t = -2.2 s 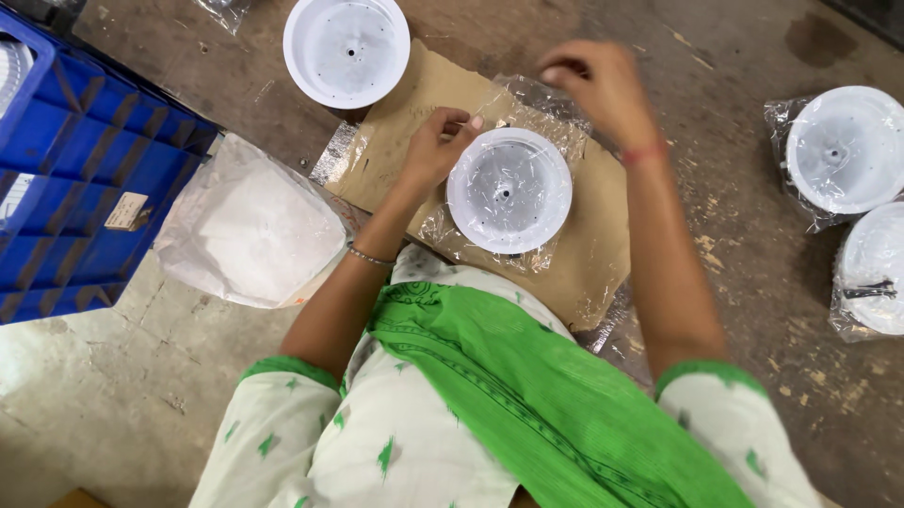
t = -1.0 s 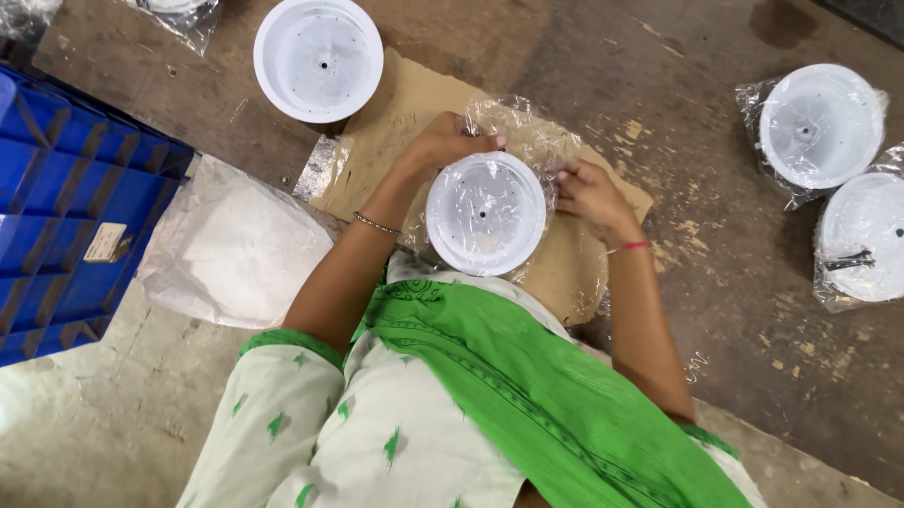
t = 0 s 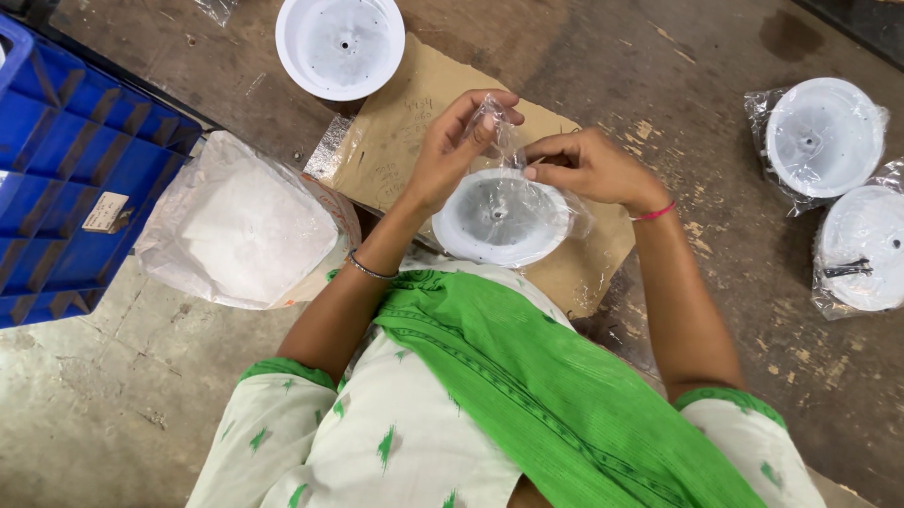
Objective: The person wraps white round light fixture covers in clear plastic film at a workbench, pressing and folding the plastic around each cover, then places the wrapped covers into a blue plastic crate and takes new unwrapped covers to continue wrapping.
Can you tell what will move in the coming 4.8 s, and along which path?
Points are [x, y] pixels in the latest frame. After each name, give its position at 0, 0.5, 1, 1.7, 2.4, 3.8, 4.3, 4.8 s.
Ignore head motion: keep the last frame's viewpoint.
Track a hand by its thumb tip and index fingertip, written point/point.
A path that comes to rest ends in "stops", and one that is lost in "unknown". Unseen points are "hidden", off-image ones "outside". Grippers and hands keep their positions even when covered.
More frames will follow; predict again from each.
white round cover in clear plastic: [501, 216] [499, 223] [499, 223] [508, 231] [514, 230] [500, 229] stops
left hand: [491, 121]/[508, 103] [487, 154]/[505, 141] [481, 199]/[472, 103] [512, 175]/[520, 165] [519, 204]/[523, 180] [512, 181]/[508, 173] [513, 181]/[504, 170] [495, 184]/[503, 174]
right hand: [530, 176]/[519, 163] [528, 180]/[519, 172] [531, 177]/[515, 170] [532, 193]/[525, 171] [572, 198]/[540, 161] [554, 172]/[534, 166] [529, 185]/[515, 163] [529, 182]/[512, 164]

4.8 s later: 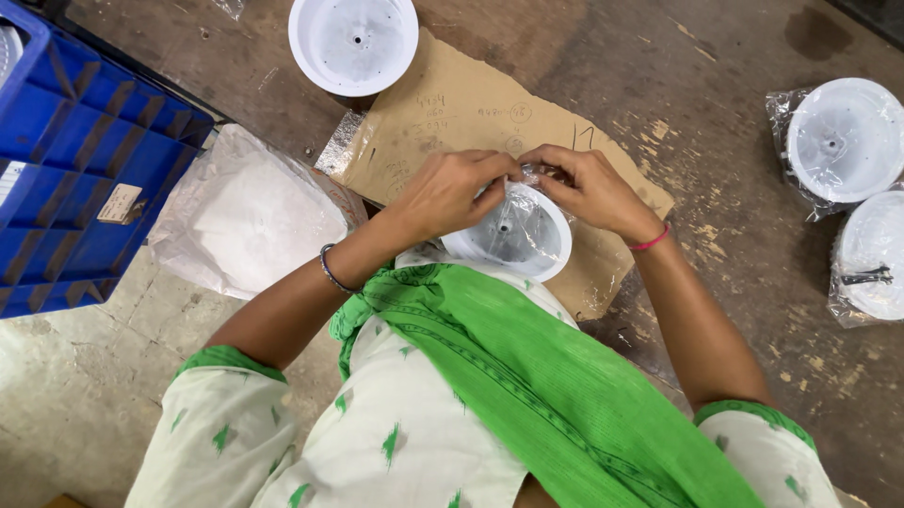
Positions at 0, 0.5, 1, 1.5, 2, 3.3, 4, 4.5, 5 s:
white round cover in clear plastic: [508, 230] [509, 227] [510, 223] [461, 139] outside outside stops
clear plastic bag: hidden hidden hidden hidden hidden hidden [304, 125] [460, 144] [465, 150]
left hand: [505, 183]/[513, 173] [525, 210]/[513, 177] [531, 188]/[510, 154] [468, 82]/[449, 69] [224, 153]/[184, 137] [249, 193]/[235, 170] [392, 215]/[405, 124] [392, 105]/[353, 63] [391, 118]/[381, 120]
right hand: [539, 181]/[522, 163] [538, 182]/[526, 165] [544, 170]/[537, 170] [512, 129]/[510, 106] outside [559, 16]/[562, 6] [294, 161]/[277, 113] [406, 177]/[427, 64] [495, 235]/[529, 133]

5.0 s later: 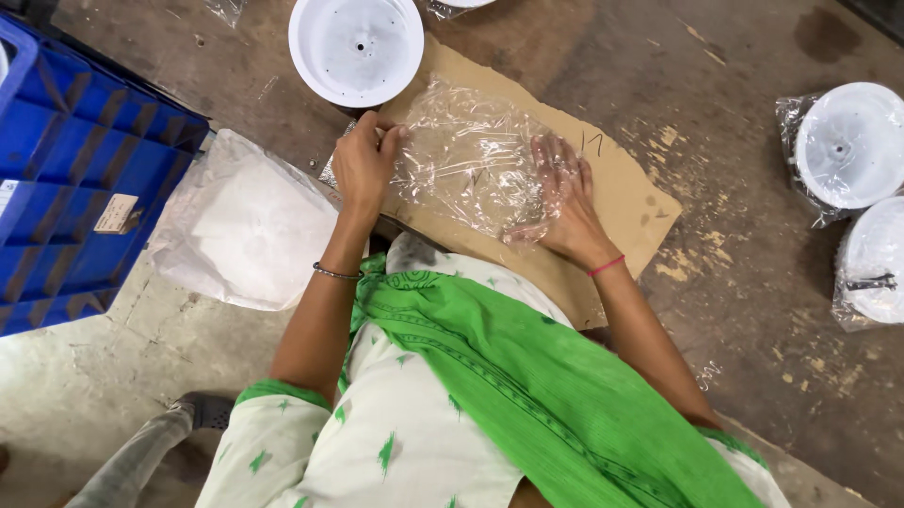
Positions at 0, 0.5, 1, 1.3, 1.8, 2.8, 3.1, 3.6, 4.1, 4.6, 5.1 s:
white round light cover: [356, 44] [356, 44] [356, 44] [356, 44] [369, 30] [499, 173] [504, 153] [517, 166] [517, 166] [506, 169] [494, 184]
clear plastic bag: [473, 159] [483, 171] [409, 202] [332, 198] [222, 155] [391, 99] [436, 88] [520, 168] [528, 186] [535, 173] [512, 162]
left hand: [398, 128]/[387, 130] [511, 190]/[501, 159] [517, 200]/[487, 172] [378, 185]/[368, 180] [201, 155]/[193, 132] [464, 169]/[506, 119] [493, 195]/[542, 146] [558, 267]/[632, 235] [558, 189]/[612, 167] [516, 123]/[521, 110] [499, 127]/[478, 118]
right hand: [504, 244]/[538, 142] [513, 227]/[528, 151] [495, 197]/[465, 143] [417, 199]/[383, 158] [393, 76]/[407, 77] [552, 147]/[550, 128] [549, 184]/[552, 159] [566, 197]/[569, 179] [563, 186]/[568, 169] [625, 214]/[621, 200] [571, 158]/[561, 148]

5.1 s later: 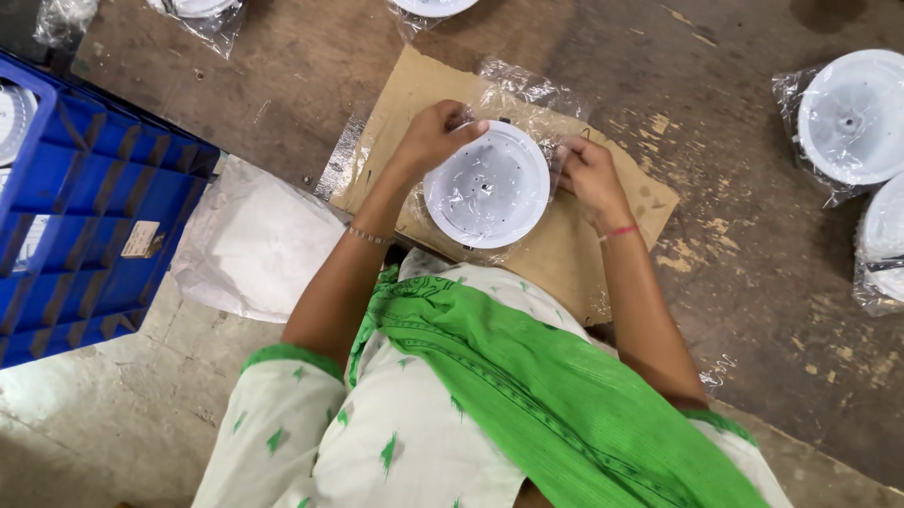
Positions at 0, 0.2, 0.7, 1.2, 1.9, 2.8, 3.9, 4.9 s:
white round light cover: [486, 185] [484, 195] [478, 214] [467, 220] [484, 226] [487, 225] [481, 222] [470, 210]
clear plastic bag: [503, 162] [508, 161] [492, 175] [476, 190] [500, 202] [511, 205] [486, 210] [472, 207]
left hand: [485, 129]/[465, 121] [493, 120]/[486, 133] [481, 147]/[487, 133] [472, 164]/[472, 152] [510, 225]/[496, 177] [522, 240]/[500, 174] [512, 234]/[484, 161] [485, 187]/[465, 139]
right hand: [563, 153]/[552, 144] [550, 152]/[540, 136] [523, 173]/[512, 152] [503, 182]/[497, 169] [511, 184]/[498, 168] [554, 213]/[534, 173] [514, 184]/[489, 152] [502, 173]/[497, 140]

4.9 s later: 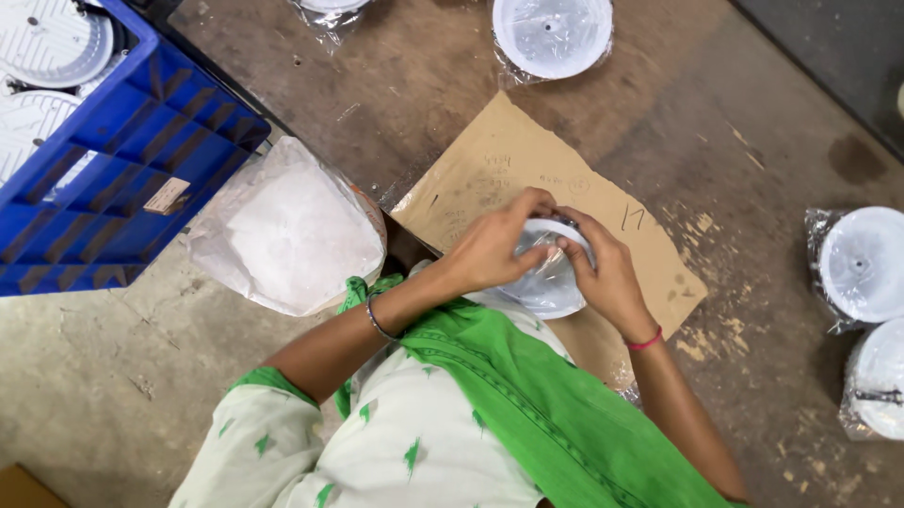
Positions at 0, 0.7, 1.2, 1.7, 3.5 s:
white round light cover: [544, 268] [548, 55] [555, 14] [550, 7] [486, 17]
clear plastic bag: [544, 265] [543, 56] [556, 17] [552, 10] [486, 25]
left hand: [547, 245]/[540, 198] [522, 60]/[500, 28] [539, 20]/[504, 1] [534, 4]/outside outside
right hand: [563, 236]/[565, 205] [587, 76]/[610, 46] [589, 29]/outside [579, 8]/outside [362, 178]/[368, 139]

